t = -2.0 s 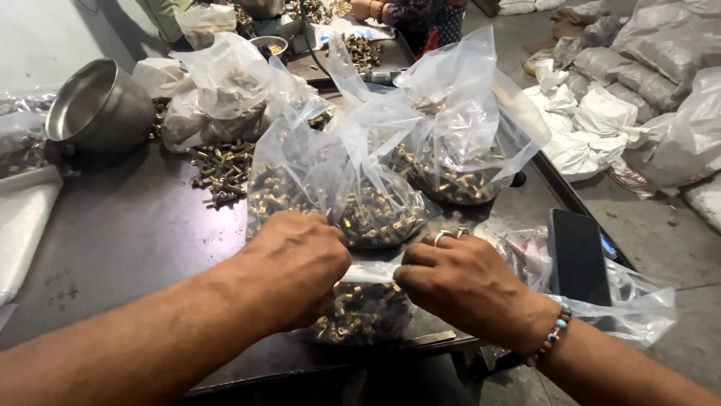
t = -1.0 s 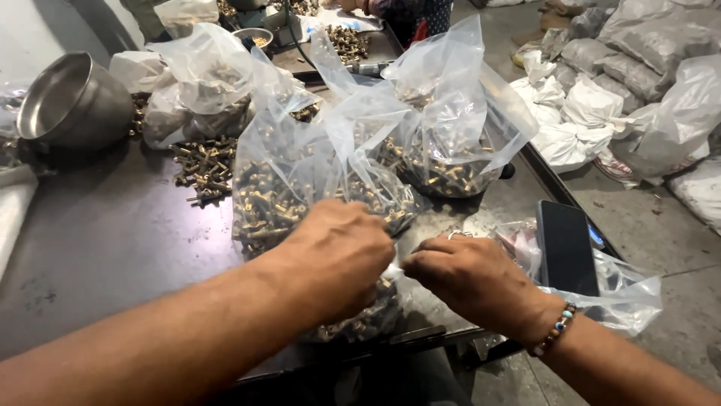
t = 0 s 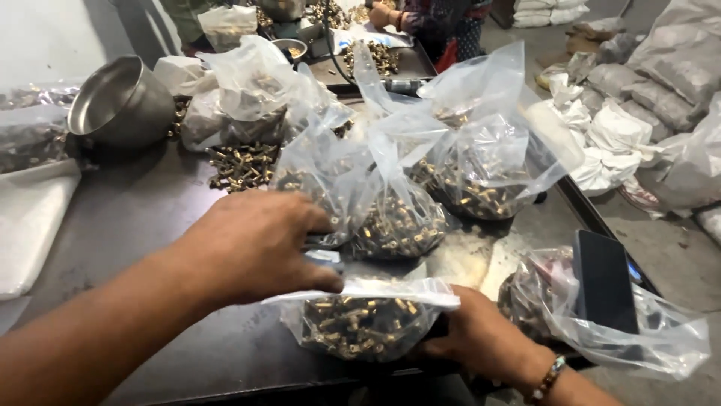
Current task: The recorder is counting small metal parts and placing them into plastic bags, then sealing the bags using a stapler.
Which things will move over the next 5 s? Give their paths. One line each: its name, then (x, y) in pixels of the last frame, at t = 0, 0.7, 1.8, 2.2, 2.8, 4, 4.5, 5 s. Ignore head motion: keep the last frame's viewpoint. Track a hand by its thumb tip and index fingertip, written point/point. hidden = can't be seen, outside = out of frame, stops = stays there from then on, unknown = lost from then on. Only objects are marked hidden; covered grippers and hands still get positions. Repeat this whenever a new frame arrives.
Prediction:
clear plastic bag of brass parts: (363, 318) (60, 271) stops
blue stapler: (322, 262) (235, 283) (191, 285) stops
clear plastic bag of brass parts: (310, 186) (270, 208) (282, 302) (271, 304) (312, 349) (301, 278) (310, 283) (325, 293)
left hand: (338, 288)/(324, 233) (247, 301)/(231, 273) (272, 377)/(283, 341) (237, 308)/(219, 303) (282, 343)/(304, 314) (211, 244)/(188, 237) (214, 245)/(207, 240) (229, 245)/(213, 243)
right hand: (424, 350)/(406, 303) (300, 205)/(298, 173) (314, 337)/(336, 322) (355, 236)/(357, 233) (368, 315)/(375, 291) (396, 206)/(412, 196) (406, 218)/(430, 210) (440, 240)/(461, 237)

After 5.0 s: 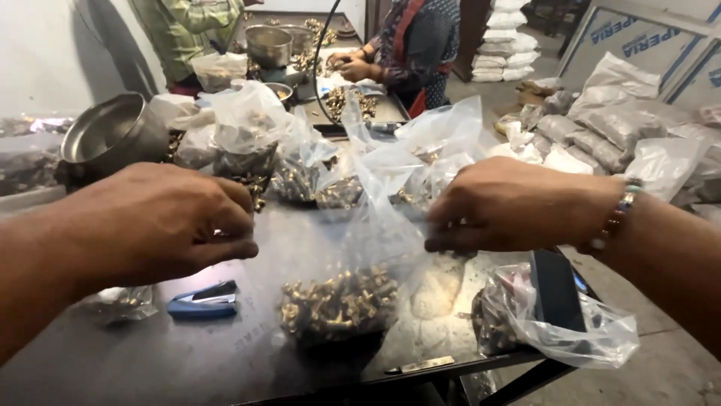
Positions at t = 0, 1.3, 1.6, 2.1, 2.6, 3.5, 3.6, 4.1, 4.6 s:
clear plastic bag of brass parts: (338, 291) (347, 332) (348, 327) (348, 328) (338, 332) (349, 331) (348, 328) (353, 322) (351, 327)
left hand: (252, 256)/(233, 256) (272, 308)/(279, 295) (274, 307)/(280, 298) (273, 315)/(278, 304) (258, 281)/(269, 286) (257, 291)/(277, 293) (259, 293)/(281, 291) (267, 268)/(261, 271) (295, 313)/(301, 263)
right hand: (429, 248)/(445, 247) (438, 303)/(426, 291) (442, 292)/(425, 287) (457, 298)/(442, 295) (432, 300)/(421, 299) (444, 280)/(423, 274) (421, 312)/(391, 280) (450, 277)/(453, 266) (423, 309)/(407, 266)

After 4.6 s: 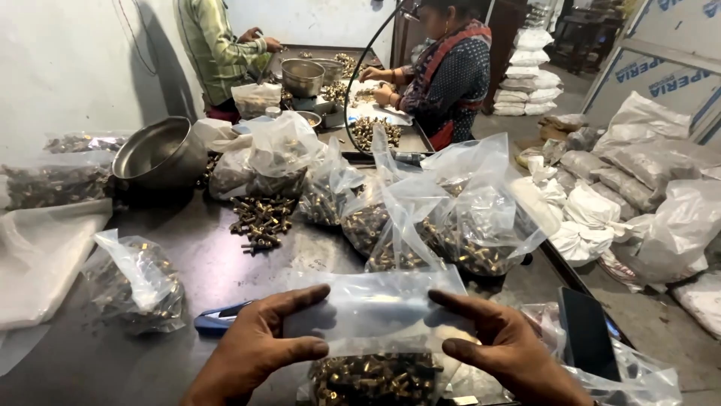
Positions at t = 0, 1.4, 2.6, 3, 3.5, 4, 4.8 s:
blue stapler: (221, 319) (221, 319) (221, 319) (221, 319) (221, 319) (246, 310) (316, 371)
clear plastic bag of brass parts: (375, 359) (371, 368) (387, 379) (381, 377) (357, 377) stops
left hand: (321, 339)/(328, 288) (327, 336)/(328, 342) (362, 377)/(370, 341) (363, 366)/(357, 363) (332, 367)/(339, 360) (257, 328)/(253, 287) (314, 393)/(316, 347)
right hand: (450, 346)/(433, 299) (400, 326)/(411, 329) (413, 337)/(420, 342) (408, 358)/(408, 345) (372, 367)/(375, 359) (372, 364)/(376, 353) (361, 358)/(369, 349)

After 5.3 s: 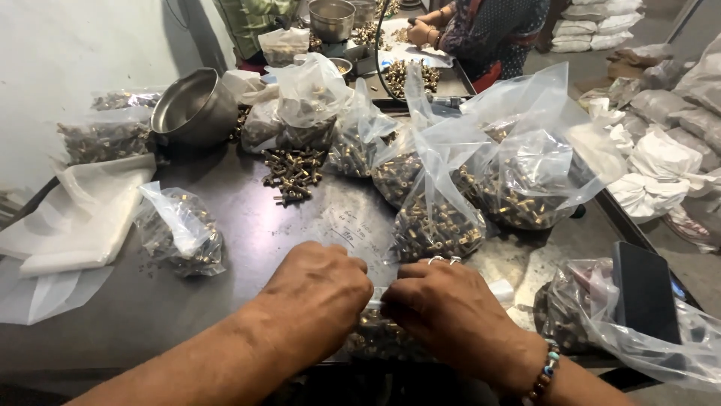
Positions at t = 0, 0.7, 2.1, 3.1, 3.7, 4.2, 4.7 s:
blue stapler: hidden hidden hidden (265, 306) (248, 314) stops
clear plastic bag of brass parts: (379, 332) (442, 329) (478, 336) (246, 223) (233, 194) stops
clear plastic bag of brass parts: (438, 220) (438, 220) (438, 220) (438, 220) (430, 224) (426, 277) (416, 264)
left hand: (345, 313)/(342, 305) (406, 313)/(398, 306) (489, 324)/(479, 304) (294, 335)/(286, 288) (373, 283)/(358, 259) (388, 289)/(376, 294) (387, 238)/(369, 252)
right hand: (390, 314)/(400, 308) (448, 317)/(441, 304) (509, 318)/(512, 308) (297, 260)/(305, 236) (417, 191)/(421, 190) (414, 355)/(416, 323) (414, 261)/(431, 231)

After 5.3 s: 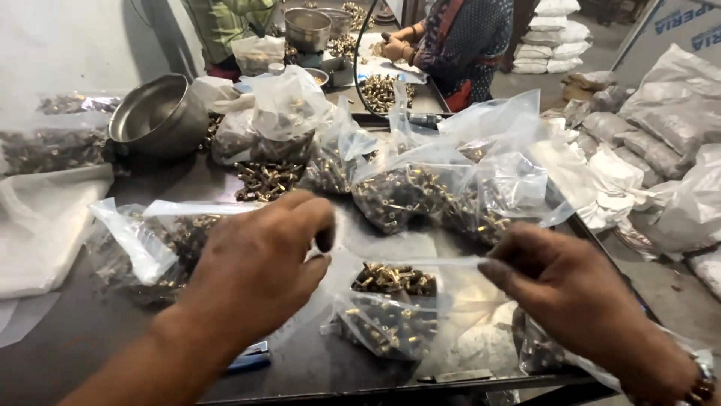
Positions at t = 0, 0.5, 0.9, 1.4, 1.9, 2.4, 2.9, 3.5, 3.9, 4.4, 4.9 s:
clear plastic bag of brass parts: (389, 304) (385, 301) (386, 297) (403, 308) (392, 331) (386, 333) (388, 331) (392, 331) stops
left hand: (320, 272)/(311, 252) (302, 287)/(311, 262) (323, 269)/(316, 267) (313, 281)/(282, 295) (305, 304)/(285, 312) (303, 308)/(271, 312) (327, 315)/(320, 264) (312, 273)/(324, 287) (313, 276)/(342, 272) (315, 268)/(310, 260) (344, 318)/(350, 266)
right hand: (484, 271)/(496, 278) (503, 276)/(466, 282) (473, 247)/(490, 259) (580, 294)/(551, 297) (521, 298)/(512, 297) (521, 323)/(516, 311) (499, 320)/(481, 296) (508, 289)/(484, 296) (480, 317)/(449, 283) (491, 280)/(495, 278) (474, 316)/(449, 271)

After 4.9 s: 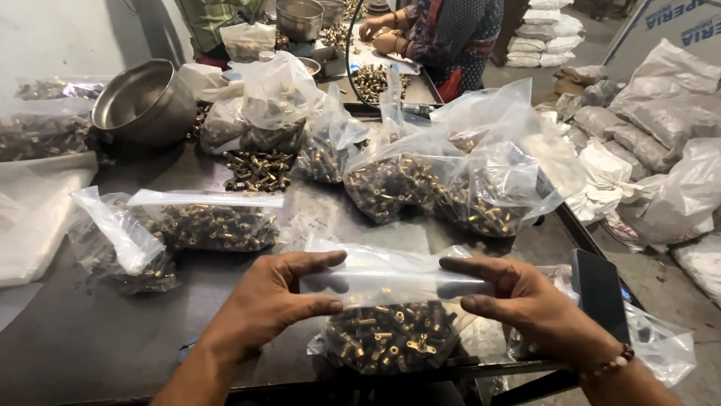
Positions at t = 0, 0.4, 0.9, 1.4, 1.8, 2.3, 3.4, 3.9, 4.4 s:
blue stapler: (187, 351) (187, 351) (187, 351) (187, 351) (187, 351) (187, 351) (187, 351) (230, 339) (287, 326)
clear plastic bag of brass parts: (389, 321) (387, 327) (386, 330) (389, 326) (389, 331) (392, 337) (377, 342) (369, 337) (373, 334)
left hand: (337, 305)/(343, 254) (335, 291)/(329, 277) (340, 305)/(346, 292) (329, 273)/(339, 262) (331, 277)/(325, 263) (354, 319)/(344, 314) (338, 326)/(343, 319) (245, 357)/(238, 301) (315, 330)/(298, 288)
right hand: (466, 303)/(442, 260) (467, 298)/(456, 288) (424, 305)/(411, 289) (423, 276)/(424, 276) (421, 290)/(424, 293) (426, 288)/(428, 294) (377, 327)/(384, 318) (376, 319)/(375, 310) (370, 316)/(373, 307)

